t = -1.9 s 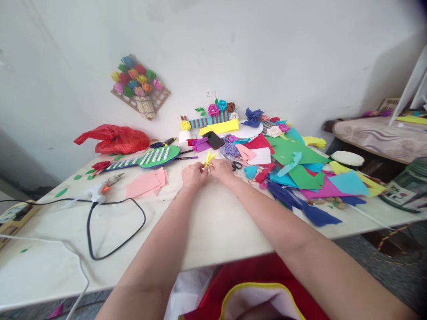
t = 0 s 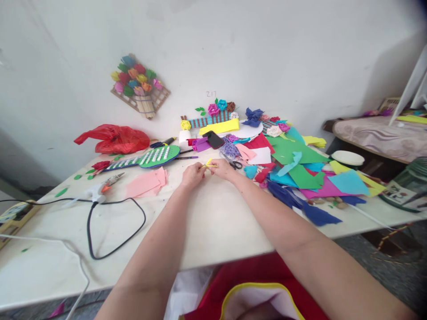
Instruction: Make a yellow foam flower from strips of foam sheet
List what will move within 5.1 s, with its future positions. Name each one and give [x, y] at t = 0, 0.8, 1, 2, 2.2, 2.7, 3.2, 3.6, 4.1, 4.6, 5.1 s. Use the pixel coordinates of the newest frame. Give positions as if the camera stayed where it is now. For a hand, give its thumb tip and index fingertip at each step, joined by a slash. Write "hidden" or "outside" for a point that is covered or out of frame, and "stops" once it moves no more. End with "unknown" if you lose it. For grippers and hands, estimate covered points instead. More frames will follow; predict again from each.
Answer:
right hand: [209, 168]/[209, 172] [210, 169]/[212, 172] [209, 170]/[213, 173] [210, 171]/[215, 171] [207, 169]/[211, 170] [209, 167]/[209, 168] [207, 168]/[208, 168] [216, 163]/[213, 159] [210, 166]/[210, 165] stops

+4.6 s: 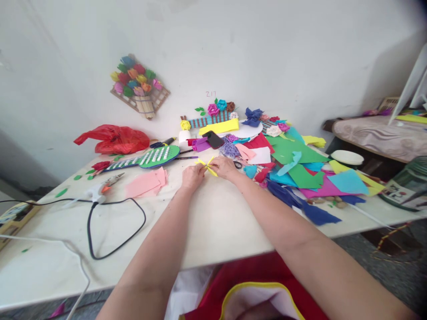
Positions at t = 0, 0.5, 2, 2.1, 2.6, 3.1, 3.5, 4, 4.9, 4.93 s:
right hand: [211, 166]/[209, 166] [210, 166]/[209, 166] [211, 167]/[211, 167] [211, 167]/[212, 168] [212, 166]/[211, 168] [212, 164]/[211, 168] [216, 159]/[213, 155] [212, 166]/[210, 165] [212, 168]/[211, 169] [212, 168]/[211, 169]

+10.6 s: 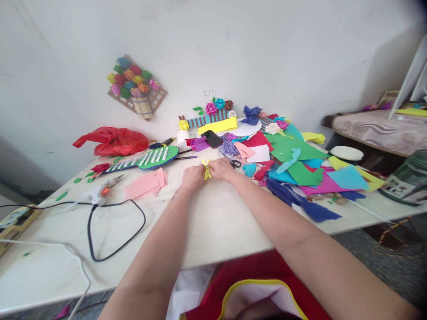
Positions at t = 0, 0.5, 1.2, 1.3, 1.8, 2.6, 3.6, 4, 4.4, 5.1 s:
right hand: [210, 168]/[210, 168] [208, 163]/[209, 166] [206, 167]/[202, 164] [206, 166]/[203, 164] [206, 166]/[203, 164] [205, 167]/[204, 164] [207, 160]/[206, 159] [207, 162]/[205, 162] [208, 163]/[206, 164] [208, 162]/[206, 160]

